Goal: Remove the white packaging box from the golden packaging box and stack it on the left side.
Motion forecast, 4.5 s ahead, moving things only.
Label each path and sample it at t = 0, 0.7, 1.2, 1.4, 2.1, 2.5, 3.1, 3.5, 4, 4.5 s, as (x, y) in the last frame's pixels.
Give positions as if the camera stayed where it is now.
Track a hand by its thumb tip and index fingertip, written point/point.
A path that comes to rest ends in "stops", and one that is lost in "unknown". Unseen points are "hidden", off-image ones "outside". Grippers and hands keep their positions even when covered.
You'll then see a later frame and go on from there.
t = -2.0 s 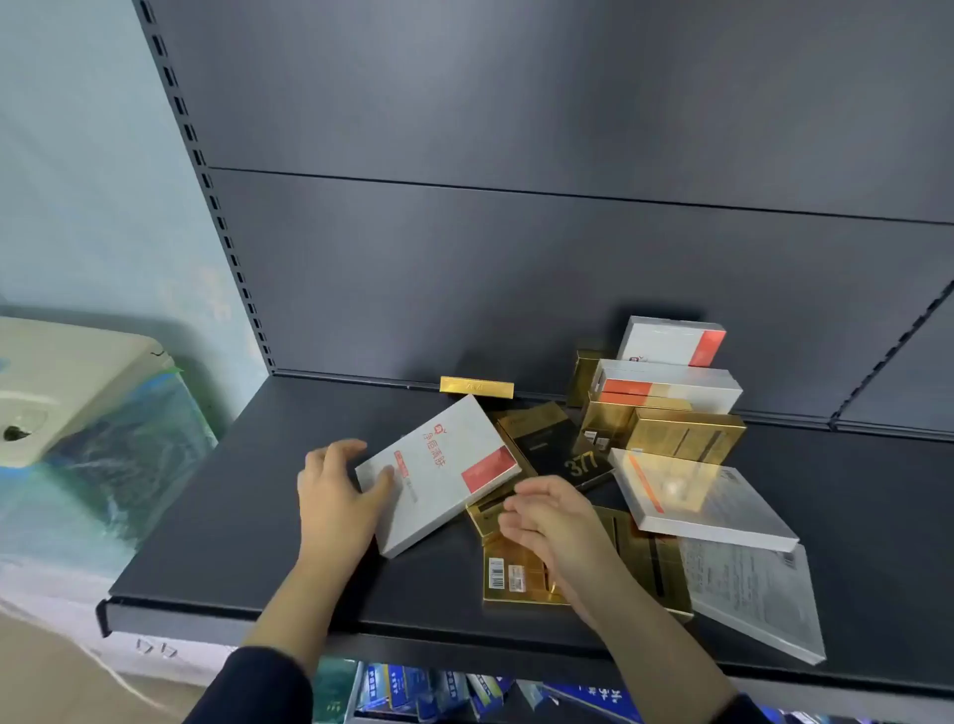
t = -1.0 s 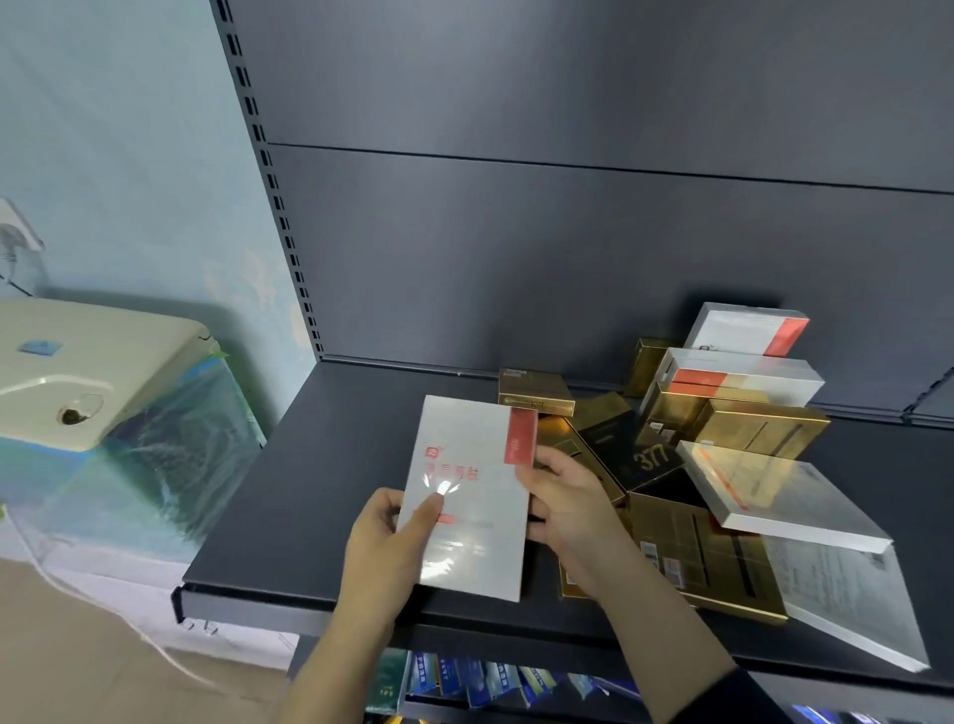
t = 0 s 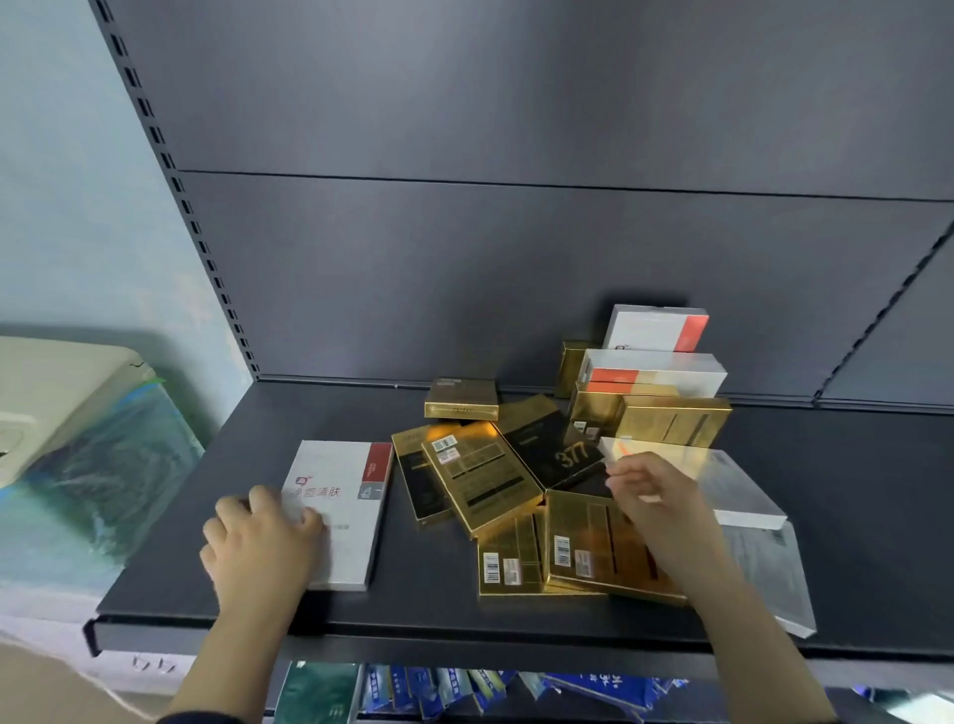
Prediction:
white box with red corner: (337, 511) (340, 581) stops
white box with red corner: (715, 481) (667, 460) (626, 409) (597, 459) (477, 497) (325, 497) (345, 496) (320, 568) stops
white box with red corner: (772, 570) (772, 570) (772, 570) (772, 570) (772, 570) (772, 570) (772, 570) (727, 547) (742, 537) (728, 435)
left hand: (309, 534)/(271, 529) (501, 497)/(502, 452) (598, 448)/(524, 362) (574, 461)/(547, 396) (443, 487)/(443, 446) (303, 490)/(302, 466) (320, 485)/(283, 493) (490, 473)/(475, 426) (645, 566)/(647, 493) (664, 516)/(632, 428)
right hand: (610, 479)/(607, 471) (671, 489)/(668, 473) (702, 347)/(679, 344) (662, 385)/(638, 390) (491, 462)/(490, 442) (546, 464)/(541, 454) (630, 489)/(626, 486) (704, 543)/(711, 479) (722, 584)/(726, 473) (709, 452)/(691, 387)

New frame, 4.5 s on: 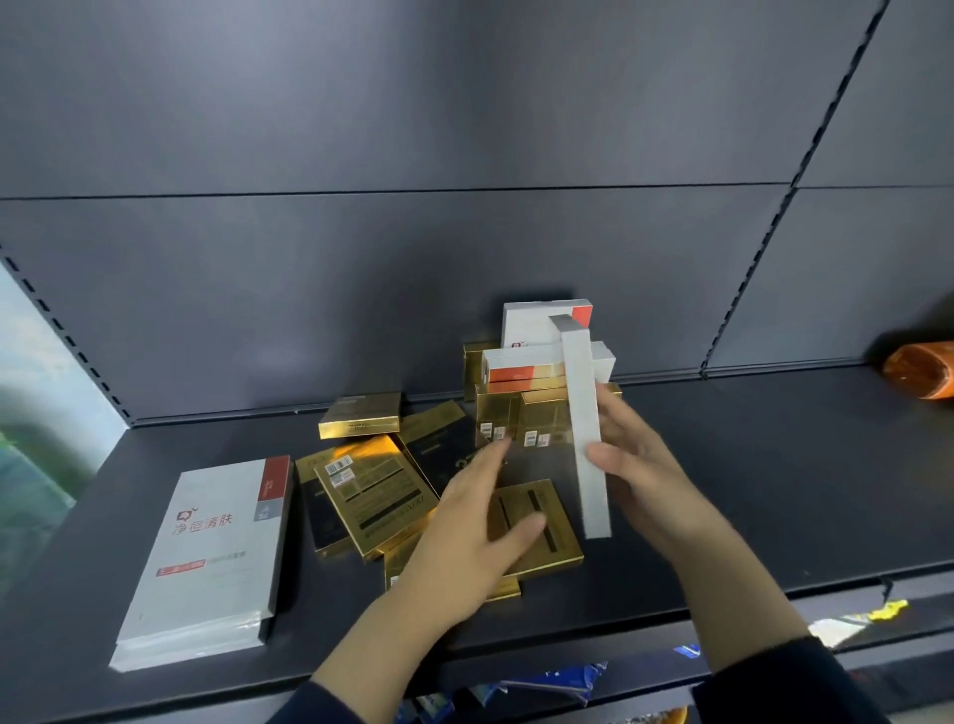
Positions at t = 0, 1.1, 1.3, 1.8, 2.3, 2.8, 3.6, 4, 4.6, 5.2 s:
white box with red corner: (583, 428) (190, 539) (148, 550) (193, 551) (200, 526) stops
white box with red corner: (537, 370) (537, 370) (537, 370) (537, 370) (537, 370) (536, 367) (537, 329) (480, 402) (431, 425) (280, 452)
left hand: (550, 511)/(516, 427) (268, 516)/(262, 509) (174, 524)/(183, 525) (186, 547)/(124, 537) (393, 480)/(382, 443) (459, 472)/(457, 438) (459, 459)/(457, 425) (463, 449)/(436, 397) (411, 461)/(400, 419) (260, 479)/(260, 453)
right hand: (572, 446)/(567, 380) (347, 491)/(342, 475) (408, 477)/(398, 472) (492, 474)/(479, 471) (587, 430)/(579, 419) (545, 364)/(553, 337) (577, 307)/(581, 316) (524, 384)/(516, 391) (477, 412)/(475, 418) (450, 405)/(457, 407)

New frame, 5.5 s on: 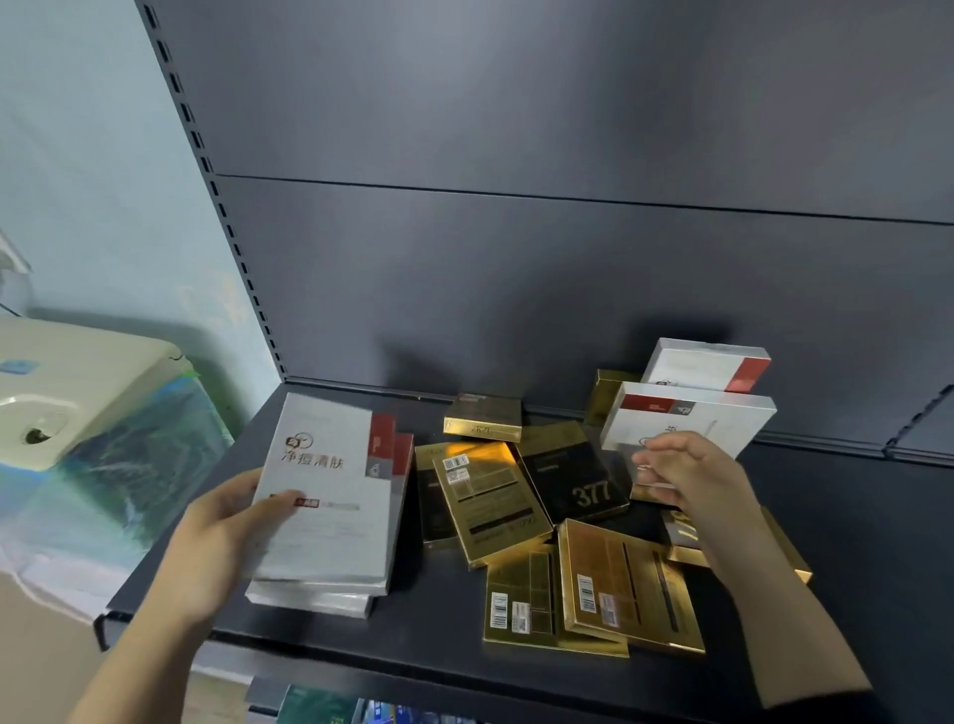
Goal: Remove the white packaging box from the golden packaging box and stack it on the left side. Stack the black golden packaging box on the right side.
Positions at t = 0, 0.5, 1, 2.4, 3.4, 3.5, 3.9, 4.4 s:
black and gold 377 box: (653, 485) (677, 477) (667, 475) (652, 485) (591, 547) (586, 482) (646, 550) (784, 632)
black and gold 377 box: (701, 542) (701, 542) (701, 542) (701, 542) (619, 500) (628, 491) (651, 470) (789, 556)
left hand: (304, 499)/(319, 493) (299, 503)/(284, 503) (490, 480)/(483, 429) (606, 475)/(608, 471) (610, 458)/(617, 457) (621, 481)/(616, 458) (640, 459)/(628, 432) (652, 488)/(631, 457)
right hand: (647, 455)/(643, 449) (710, 498)/(720, 475) (680, 462)/(741, 450) (767, 506)/(798, 482) (653, 519)/(601, 433) (683, 496)/(622, 412) (692, 477)/(660, 467) (817, 551)/(799, 565)

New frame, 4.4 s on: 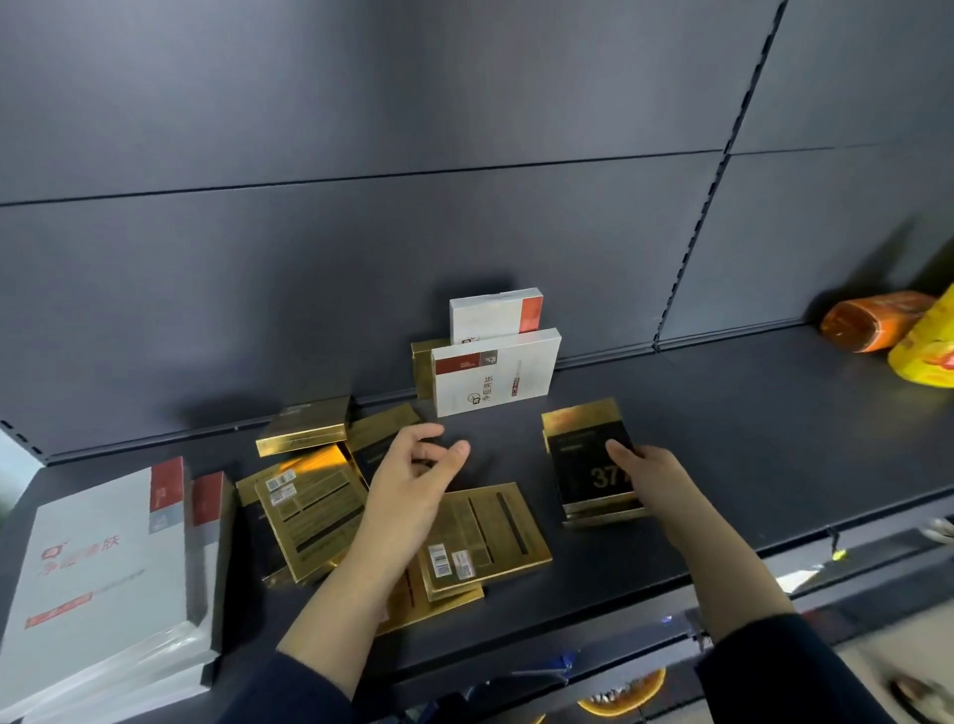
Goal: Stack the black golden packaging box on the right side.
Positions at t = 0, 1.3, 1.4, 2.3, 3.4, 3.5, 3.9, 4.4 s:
black and gold 377 box: (592, 454) (531, 510) stops
black and gold 377 box: (481, 537) (438, 493) (435, 499) (457, 465) (504, 463) stops
black and gold 377 box: (382, 437) (382, 437) (382, 437) (382, 437) (376, 462) (382, 445) (405, 429) (581, 428)
left hand: (461, 439)/(443, 417) (421, 472)/(407, 444) (421, 481)/(409, 446) (427, 449)/(433, 439) (364, 488)/(363, 460) (359, 488)/(359, 456) (423, 457)/(407, 413) (359, 451)/(316, 402)
right hand: (607, 442)/(602, 458) (489, 414)/(439, 435) (483, 411)/(442, 427) (505, 462)/(504, 464) (419, 462)/(419, 449) (436, 444)/(429, 431) (465, 447)/(465, 426) (604, 433)/(649, 420)

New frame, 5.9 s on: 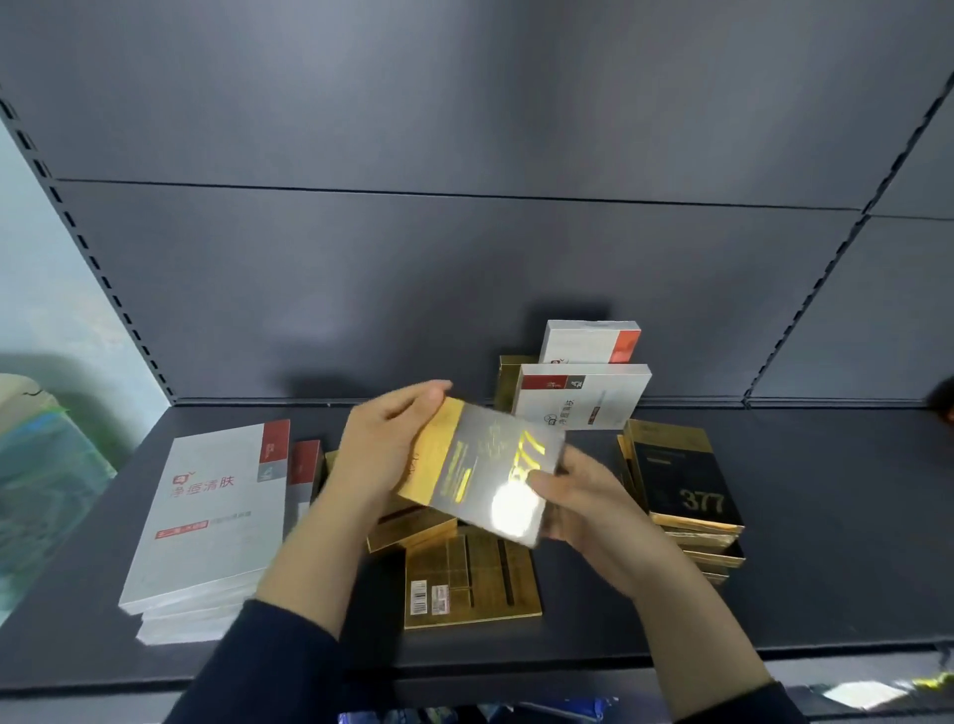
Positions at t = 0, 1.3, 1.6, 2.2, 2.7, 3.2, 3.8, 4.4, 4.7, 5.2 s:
black and gold 377 box: (480, 469) (689, 464) stops
black and gold 377 box: (405, 522) (404, 486) (397, 472) (450, 441) (458, 498) (563, 436) (672, 449) (558, 454) stops
black and gold 377 box: (351, 485) (351, 485) (351, 485) (351, 485) (351, 485) (351, 485) (351, 485) (375, 479) (393, 474) (445, 451)
black and gold 377 box: (446, 439) (446, 439) (446, 439) (446, 439) (446, 439) (446, 439) (446, 439) (453, 460) (464, 463) (525, 441)
left hand: (434, 384)/(451, 380) (391, 458)/(357, 437) (410, 447)/(367, 431) (435, 439)/(425, 408) (469, 460)/(470, 440) (415, 420)/(420, 416) (422, 452)/(422, 444) (364, 459)/(373, 463) (386, 478)/(374, 462) (419, 469)/(426, 451)
right hand: (524, 472)/(507, 448) (454, 474)/(458, 451) (455, 436)/(434, 433) (464, 448)/(463, 429) (544, 435)/(514, 430) (598, 423)/(581, 435) (711, 427)/(719, 408) (461, 477)/(481, 450) (477, 472)/(493, 443) (537, 430)/(562, 423)

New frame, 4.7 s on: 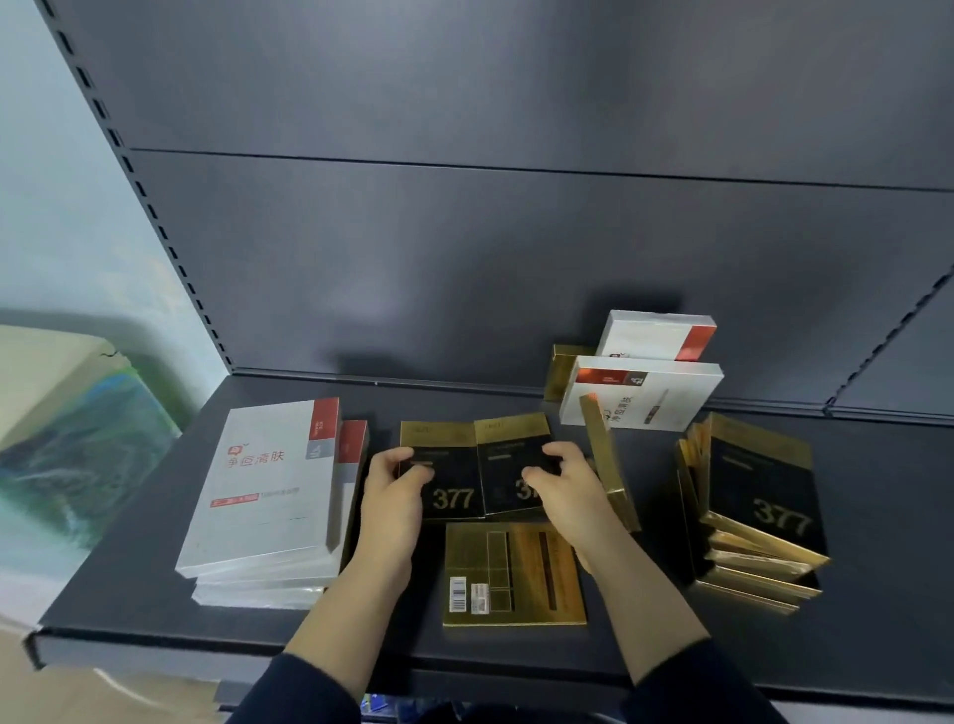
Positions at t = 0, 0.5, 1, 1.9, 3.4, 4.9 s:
black and gold 377 box: (610, 461) (610, 461) (610, 461) (610, 461) (622, 386) (759, 437)
black and gold 377 box: (441, 469) (495, 449) (551, 458) (685, 428) (789, 445) (789, 445)
black and gold 377 box: (516, 463) (589, 445) (800, 450) (832, 519) stops
black and gold 377 box: (514, 573) (514, 573) (514, 573) (514, 573) (514, 573) (553, 535)
left hand: (431, 467)/(419, 449) (465, 461)/(473, 442) (517, 464)/(516, 449) (598, 459)/(596, 422) (586, 450)/(562, 475) (539, 458)/(618, 509)
right hand: (525, 467)/(542, 438) (594, 432)/(620, 423) (837, 452)/(825, 423) (706, 432)/(722, 395) (665, 408)/(669, 372) (578, 482)/(585, 411)

